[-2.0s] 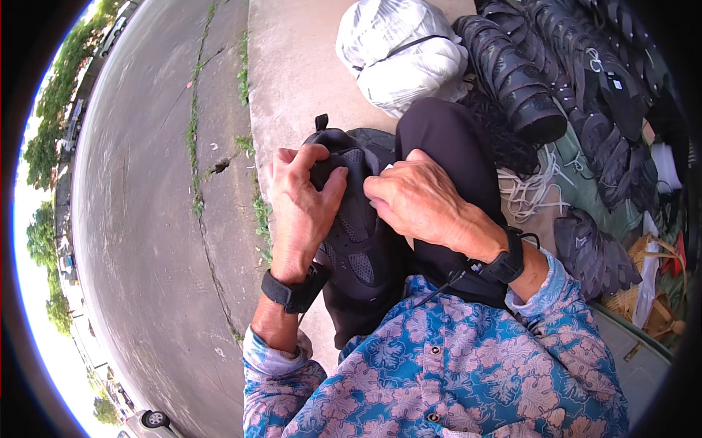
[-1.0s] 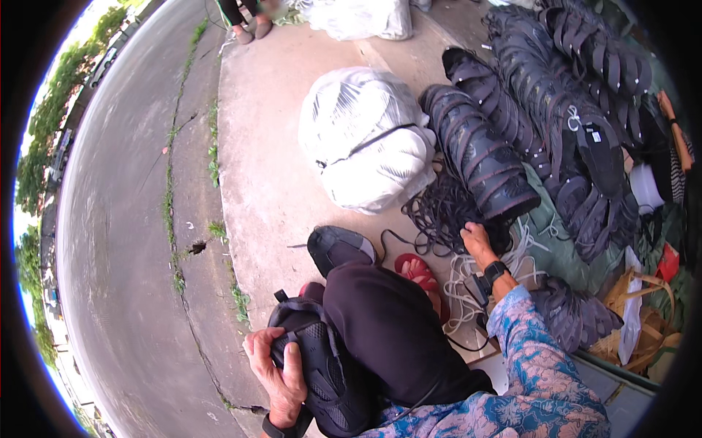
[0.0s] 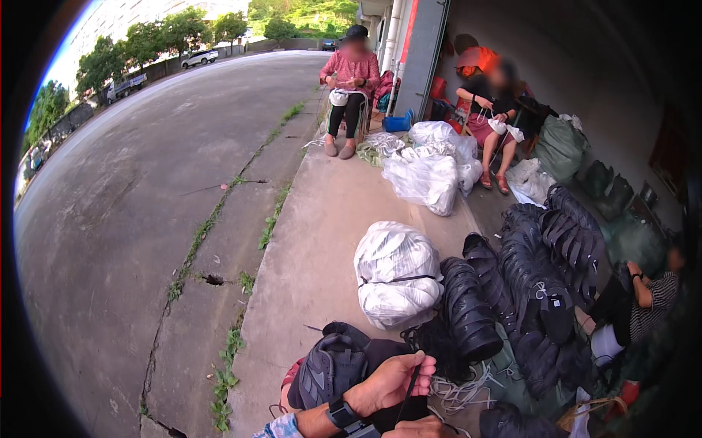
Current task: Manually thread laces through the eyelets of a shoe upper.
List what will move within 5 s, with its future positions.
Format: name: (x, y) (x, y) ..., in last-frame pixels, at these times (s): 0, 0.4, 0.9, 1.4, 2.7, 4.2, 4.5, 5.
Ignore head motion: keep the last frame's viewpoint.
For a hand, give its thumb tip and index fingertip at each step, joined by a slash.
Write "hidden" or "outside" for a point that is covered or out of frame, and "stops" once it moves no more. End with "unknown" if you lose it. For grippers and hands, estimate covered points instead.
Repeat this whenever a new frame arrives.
black flat shoelace: (412, 385) (438, 337) (430, 238) (388, 285) (559, 262) outside outside (315, 382)
left hand: (421, 354)/(432, 363) (446, 247)/(462, 264) unknown
right hand: outside outside outside/(443, 435) (439, 324)/(435, 327) (650, 188)/(638, 199) (526, 435)/(526, 436) (469, 402)/(468, 401) (370, 393)/(364, 382)

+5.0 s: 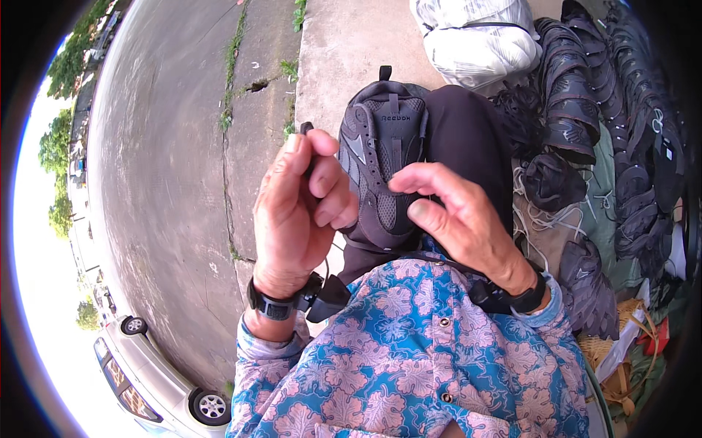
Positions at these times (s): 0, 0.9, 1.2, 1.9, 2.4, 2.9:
dark gray shoe upper: (384, 159) (384, 159) (384, 159) (395, 152) (402, 157) (404, 157)
black flat shoelace: (310, 197) (281, 205) (398, 241) (415, 238) stops
left hand: (287, 137)/(323, 143) (203, 164)/(215, 154) (327, 165)/(339, 168) (399, 196)/(398, 187) (392, 185)/(389, 181) (388, 187)/(384, 185)
right hand: (420, 203)/(414, 182) (508, 265)/(508, 261) (488, 220)/(483, 198) (415, 182)/(415, 177) (437, 179)/(436, 175) (438, 179)/(436, 175)

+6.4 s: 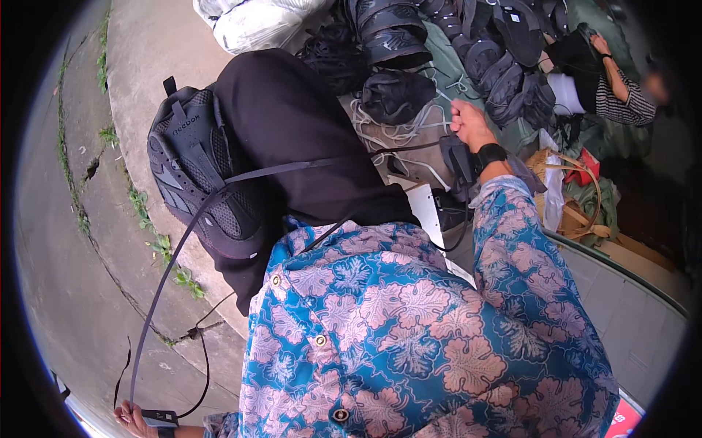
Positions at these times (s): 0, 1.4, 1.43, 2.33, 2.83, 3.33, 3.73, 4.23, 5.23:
dark gray shoe upper: (203, 175) (203, 175) (203, 175) (188, 178) (181, 187) (181, 187) (181, 187) (180, 185) (181, 170)
black flat shoelace: (236, 178) (183, 223) (187, 222) (223, 208) (216, 194) (224, 189) (219, 198) (219, 199) (228, 187)
left hand: (126, 407)/(120, 409) (118, 289)/(115, 279) (117, 291)/(115, 283) (223, 224)/(218, 204) (178, 212)/(185, 210) (189, 207)/(190, 206) (189, 212)/(194, 218) (194, 214)/(198, 220) (205, 203)/(208, 209)
right hand: (453, 98)/(454, 100) (250, 166)/(252, 174) (260, 159)/(263, 167) (232, 205)/(227, 198) (266, 132)/(255, 120) (280, 147)/(279, 139) (250, 176)/(251, 170) (242, 172)/(251, 171) (255, 174)/(240, 165)

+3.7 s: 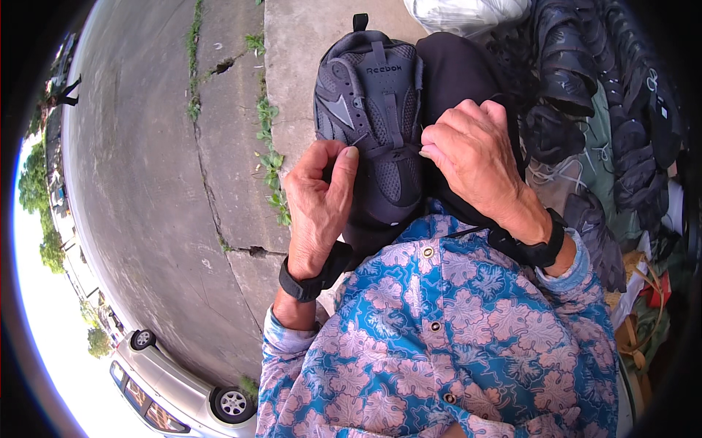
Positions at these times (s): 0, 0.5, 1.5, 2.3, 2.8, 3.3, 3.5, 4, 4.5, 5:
dark gray shoe upper: (375, 123) (378, 121) (381, 107) (371, 79) (372, 74) (362, 76) (356, 82) (351, 83) (360, 78) (358, 97)
black flat shoelace: (389, 151) (389, 152) (402, 145) (407, 112) (404, 106) (400, 111) (395, 115) (391, 118) (396, 113) (402, 108)
left hand: (352, 148)/(349, 155) (356, 152)/(355, 159) (371, 148)/(368, 155) (397, 139)/(395, 114) (373, 149)/(381, 119) (379, 152)/(384, 125) (385, 159)/(385, 141) (388, 156)/(379, 137) (390, 151)/(382, 132) (390, 154)/(384, 140)
right hand: (428, 147)/(434, 142) (423, 138)/(433, 142) (430, 146)/(425, 132) (409, 117)/(407, 104) (401, 122)/(397, 105) (398, 123)/(401, 113) (392, 129)/(401, 120) (388, 132)/(397, 125) (390, 126)/(400, 121) (405, 85)/(407, 84)

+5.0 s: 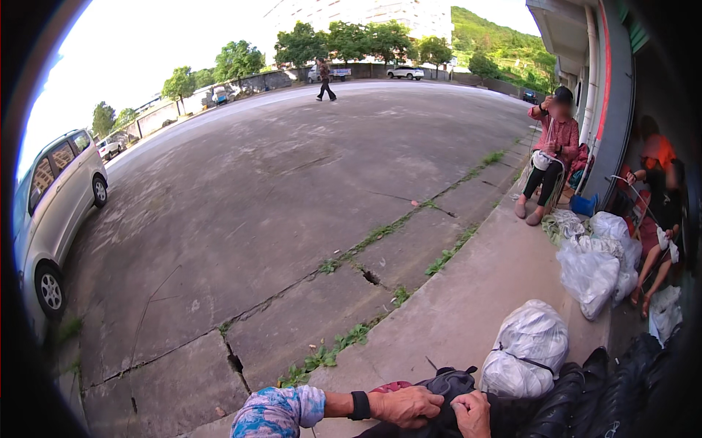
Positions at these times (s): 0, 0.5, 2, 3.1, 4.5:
black flat shoelace: (448, 410) (447, 433) (454, 421) (457, 421) (447, 426)
left hand: (422, 423)/(427, 416) outside/(423, 434) (447, 422)/(443, 422) stops
right hand: (459, 402)/(459, 402) (458, 429)/(464, 426) (443, 435)/(461, 407) (441, 435)/(458, 419) (445, 435)/(449, 436)

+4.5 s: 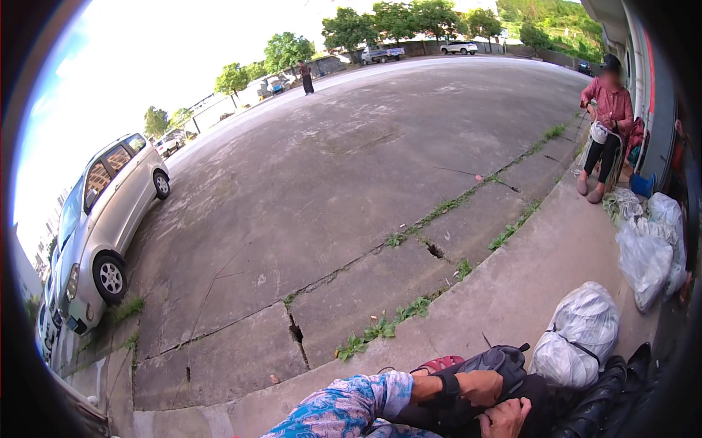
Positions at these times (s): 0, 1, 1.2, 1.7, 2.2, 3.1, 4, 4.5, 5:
black flat shoelace: (489, 405) (494, 403) (496, 403) (501, 401) (504, 401) (509, 398) (493, 375) (509, 368) (508, 374)
left hand: (486, 401)/(482, 403) (483, 401)/(482, 405) (486, 402)/(483, 403) (484, 404)/(488, 398) (476, 403)/(488, 397) (494, 397)/(495, 392) (507, 343)/(510, 356) (503, 377)/(509, 359) (502, 380)/(505, 380)
right hand: (485, 414)/(488, 416) (480, 413)/(500, 400) (482, 412)/(499, 402) (483, 411)/(500, 402) (483, 411)/(501, 401) (488, 408)/(502, 399) (510, 375)/(509, 371) (503, 376)/(504, 377) (519, 367)/(511, 365)

